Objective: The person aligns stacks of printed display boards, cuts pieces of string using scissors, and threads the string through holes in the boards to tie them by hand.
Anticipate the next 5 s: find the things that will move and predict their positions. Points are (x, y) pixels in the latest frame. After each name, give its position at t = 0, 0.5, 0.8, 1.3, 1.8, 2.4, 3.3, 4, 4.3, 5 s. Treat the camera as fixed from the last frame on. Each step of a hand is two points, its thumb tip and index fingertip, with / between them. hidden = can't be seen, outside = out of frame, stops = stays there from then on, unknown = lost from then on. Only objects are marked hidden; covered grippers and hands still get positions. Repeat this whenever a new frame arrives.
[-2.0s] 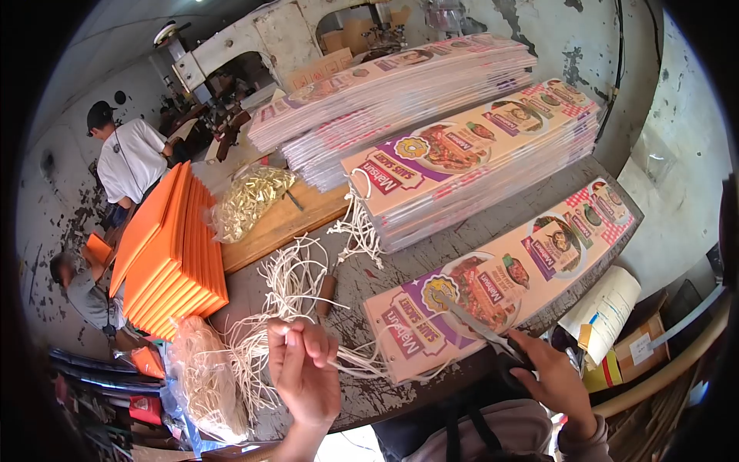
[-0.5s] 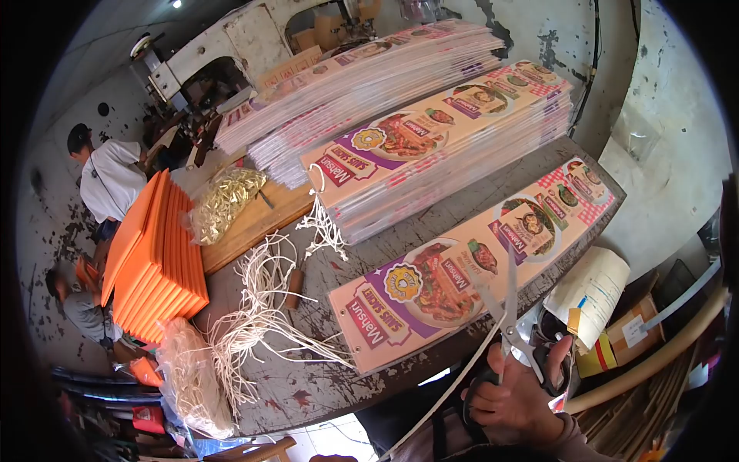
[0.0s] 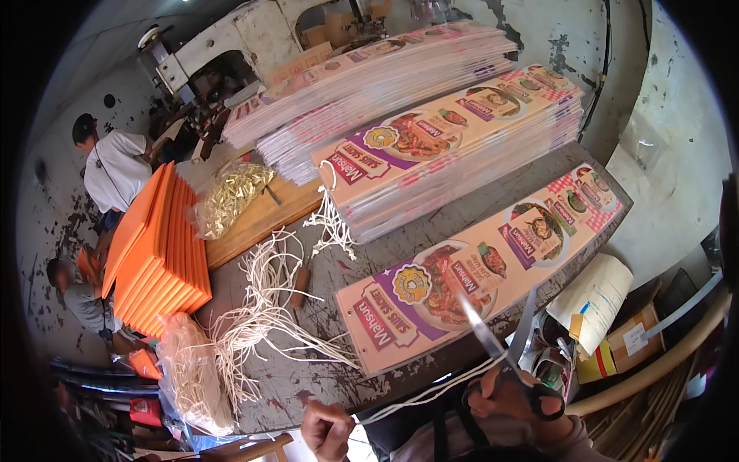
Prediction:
black-handled scissors: (509, 363) (453, 411) (465, 414) (457, 419) (466, 420) (450, 417) (456, 417) (444, 410) (429, 393) (428, 394)
white string piece: (421, 397) (439, 407) (448, 402) (434, 406) (433, 402) (427, 403) (426, 402) (424, 395) (413, 385) (413, 387)
left hand: (338, 425)/(334, 409) (446, 415)/(440, 406) (442, 422)/(447, 415) (432, 424)/(428, 416) (435, 421)/(431, 418) (423, 425)/(418, 416) (413, 412)/(408, 413) (426, 417)/(431, 414) (411, 394)/(404, 401) (426, 394)/(410, 394)
right hand: (564, 396)/(481, 392) (512, 460)/(445, 417) (524, 455)/(460, 403) (460, 451)/(449, 443) (522, 452)/(449, 426) (517, 444)/(440, 446) (530, 435)/(445, 430) outside/(449, 403) (474, 414)/(424, 384) (459, 368)/(421, 357)

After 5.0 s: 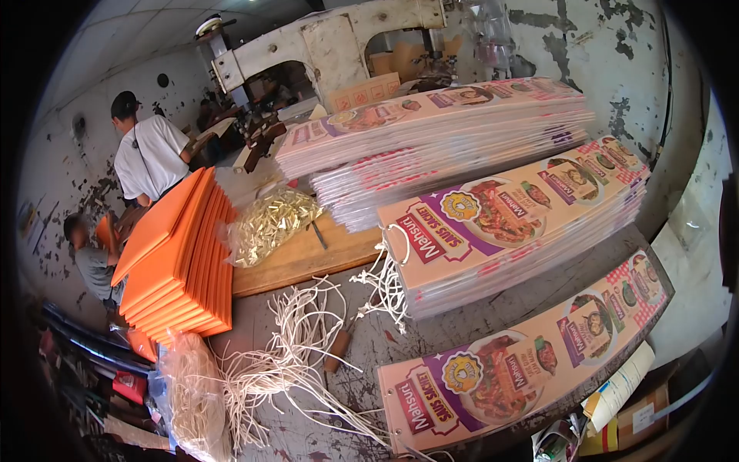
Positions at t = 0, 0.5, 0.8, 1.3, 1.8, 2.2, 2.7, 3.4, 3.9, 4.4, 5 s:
black-handled scissors: outside outside outside outside outside outside outside (351, 355) (321, 266) (331, 269) (331, 269)
white string piece: outside outside outside outside outside outside outside outside outside outside (652, 181)
left hand: outside outside outside outside outside outside outside outside outside outside (389, 417)/(369, 380)
right hand: outside/(454, 445) outside outside unknown

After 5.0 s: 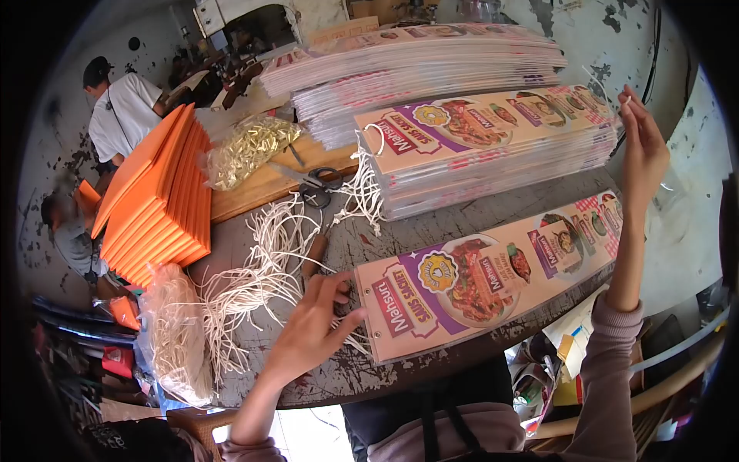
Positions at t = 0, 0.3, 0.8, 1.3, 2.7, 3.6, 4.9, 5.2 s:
white string piece: (612, 104) (432, 224) (378, 255) (392, 242) (409, 262) (440, 274) (380, 305) (383, 301)
white string piece: hidden hidden hidden hidden hidden (553, 230) (492, 249) (492, 249)
left hand: (368, 314)/(347, 278) (377, 305)/(354, 257) (357, 305)/(353, 267) (363, 319)/(368, 305) (367, 352)/(386, 329) (334, 310)/(345, 307) (358, 296)/(366, 286) (355, 290)/(366, 282)
right hand: (628, 107)/(626, 93) (431, 272)/(407, 261) (388, 293)/(384, 287) (399, 270)/(393, 261) (399, 341)/(390, 328) (537, 201)/(544, 225) (375, 274)/(367, 267) (382, 277)/(371, 267)

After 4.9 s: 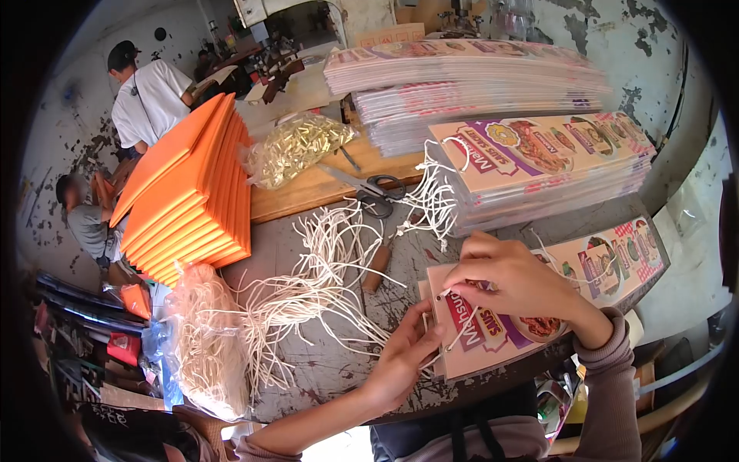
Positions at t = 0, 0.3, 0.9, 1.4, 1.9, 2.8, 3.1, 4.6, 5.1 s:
left hand: (439, 315)/(440, 304) (431, 308)/(438, 300) (423, 302)/(436, 303) (434, 310)/(437, 314) (435, 312)/(437, 319) (435, 313)/(438, 322) (434, 313)/(441, 318) (428, 310)/(434, 301) (432, 309)/(436, 299)
right hand: (461, 294)/(452, 287) (464, 297)/(454, 287) (454, 300)/(449, 291) (453, 305)/(451, 294) (449, 305)/(455, 295) (440, 309)/(448, 298) (438, 313)/(448, 304) (457, 306)/(448, 292) (456, 310)/(449, 298)

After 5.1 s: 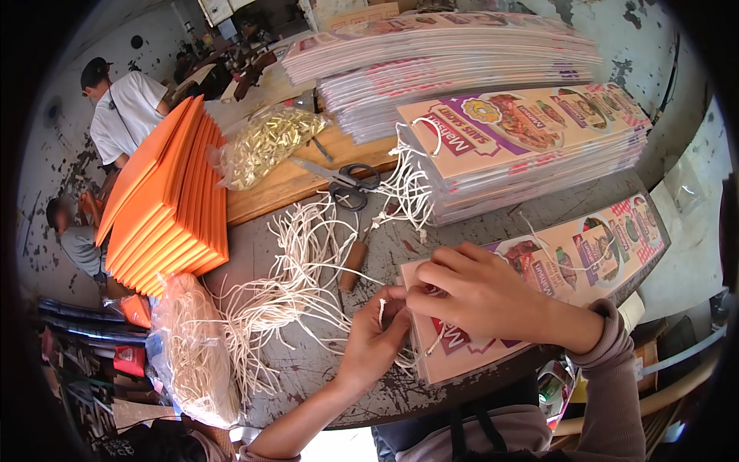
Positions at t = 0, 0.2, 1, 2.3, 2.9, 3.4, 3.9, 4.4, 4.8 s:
white string piece: (439, 335) (439, 334) (367, 289) (387, 302) (341, 323) (389, 314) (380, 294) (394, 292) (385, 291)
left hand: (411, 308)/(415, 296) (411, 304)/(414, 298) (347, 295)/(342, 297) (353, 304)/(374, 256) (379, 325)/(389, 299) (347, 293)/(368, 296) (375, 308)/(379, 301) (377, 305)/(385, 299) (381, 299)/(382, 294)
right hand: (435, 311)/(426, 299) (436, 306)/(423, 295) (408, 317)/(413, 278) (397, 309)/(397, 300) (354, 331)/(361, 323) (388, 307)/(388, 298) (393, 302)/(396, 298) (394, 287)/(399, 280) (394, 304)/(395, 290)

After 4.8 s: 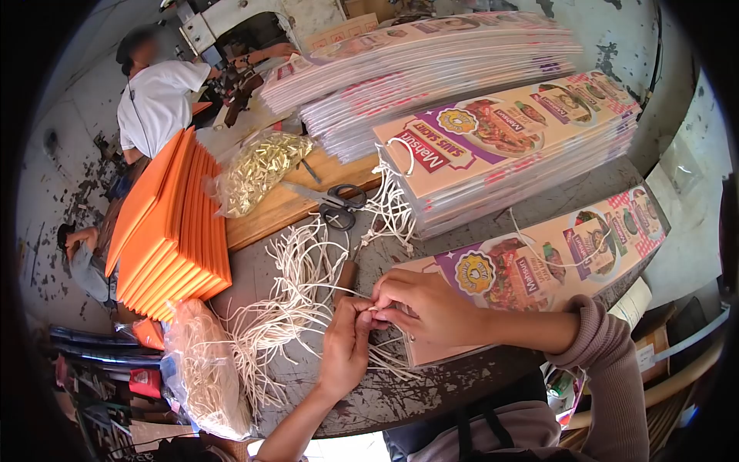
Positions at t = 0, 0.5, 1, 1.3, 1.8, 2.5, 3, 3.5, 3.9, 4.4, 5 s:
printed display board: (550, 264) (550, 264) (550, 264) (550, 264) (550, 264) (550, 264) (550, 264) (550, 264) (550, 264) (550, 264) (567, 249)
white string piece: (374, 307) (376, 310) (376, 305) (369, 311) (378, 321) (375, 321) (385, 327) (376, 317) (380, 312) (387, 317) (396, 318)
white string piece: (555, 264) (555, 264) (555, 264) (555, 264) (555, 264) (555, 264) (555, 264) (555, 264) (555, 264) (570, 260) hidden
left hand: (371, 314)/(372, 309) (371, 312)/(361, 291) (373, 312)/(370, 305) (352, 310)/(348, 311) (381, 326)/(371, 313) (358, 330)/(364, 318) (382, 327)/(387, 316) (379, 321)/(381, 321) (380, 324)/(379, 317) (383, 315)/(385, 305) (426, 315)/(433, 291)
right hand: (382, 319)/(381, 306) (385, 317)/(382, 303) (386, 316)/(387, 302) (392, 316)/(391, 304) (391, 322)/(390, 312) (408, 315)/(390, 309) (386, 321)/(388, 315) (409, 296)/(386, 289) (420, 293)/(409, 286) (520, 248)/(518, 233) (605, 296)/(625, 257)

